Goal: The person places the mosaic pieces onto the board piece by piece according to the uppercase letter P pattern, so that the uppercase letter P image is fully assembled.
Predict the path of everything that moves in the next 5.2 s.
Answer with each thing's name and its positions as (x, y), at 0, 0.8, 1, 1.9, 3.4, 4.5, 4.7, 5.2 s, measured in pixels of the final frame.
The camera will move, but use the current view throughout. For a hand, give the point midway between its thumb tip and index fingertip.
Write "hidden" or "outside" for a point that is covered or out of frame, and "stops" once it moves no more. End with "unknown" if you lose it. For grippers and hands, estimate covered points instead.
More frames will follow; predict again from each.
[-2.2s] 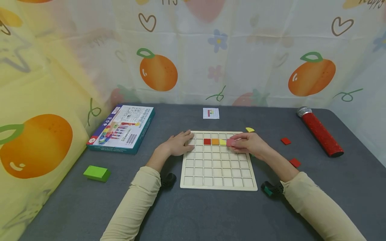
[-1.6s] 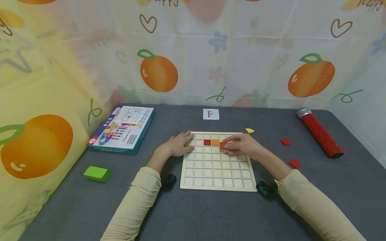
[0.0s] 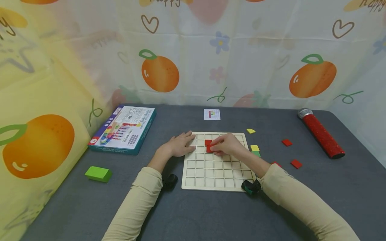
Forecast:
right hand: (207, 147) (206, 144) (208, 142) (240, 133) (263, 156) (269, 162) stops

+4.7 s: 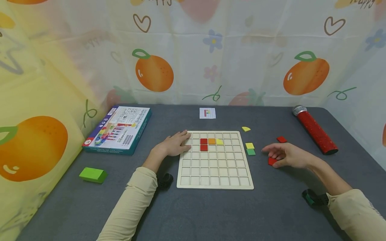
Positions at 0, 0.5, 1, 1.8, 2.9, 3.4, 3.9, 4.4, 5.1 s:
red square mosaic tile: (272, 161) (272, 160) (269, 155) (261, 144) (241, 143) (231, 145) (222, 148) (217, 151) (211, 154)
right hand: (263, 158) (263, 157) (262, 157) (256, 145) (236, 143) (227, 145) (219, 148) (213, 150) (207, 153)

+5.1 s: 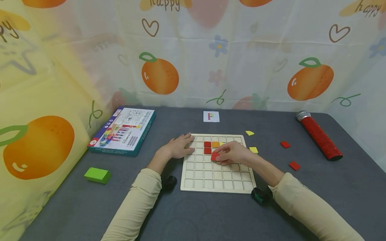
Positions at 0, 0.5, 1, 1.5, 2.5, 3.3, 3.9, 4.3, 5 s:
red square mosaic tile: (215, 157) (212, 157) (209, 157) stops
right hand: (211, 156) (208, 155) (205, 156) (205, 155) (206, 153) (223, 144) (242, 136) (256, 137) (275, 139)

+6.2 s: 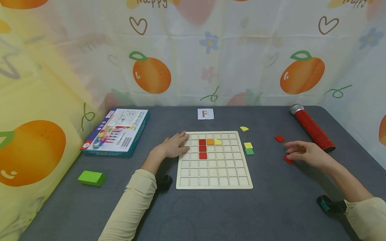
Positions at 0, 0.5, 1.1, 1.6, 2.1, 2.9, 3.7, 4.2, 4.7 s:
red square mosaic tile: (289, 160) (289, 159) (291, 155) (287, 151) (274, 150) (254, 152) (236, 155) (225, 157) (215, 159)
right hand: (282, 150) (282, 155) (282, 153) (281, 149) (270, 149) (251, 150) (232, 154) (221, 156) (211, 158)

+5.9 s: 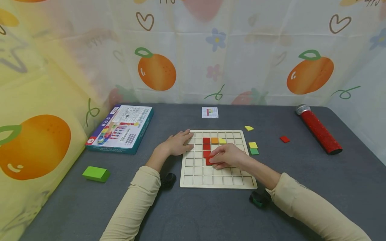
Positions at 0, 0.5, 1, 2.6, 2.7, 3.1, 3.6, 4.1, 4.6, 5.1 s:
right hand: (206, 159) (205, 160) (205, 159) (232, 139) (235, 138) (243, 133) (255, 129) (263, 126) (271, 124) (280, 124)

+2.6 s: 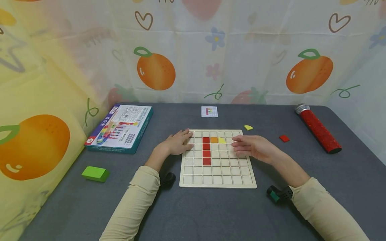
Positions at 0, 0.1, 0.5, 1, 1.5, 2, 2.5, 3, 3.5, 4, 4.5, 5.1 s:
right hand: (231, 139) (234, 137) (243, 133) (254, 129) (263, 125) (271, 123) (279, 123) (285, 125) (282, 129) (278, 135) stops

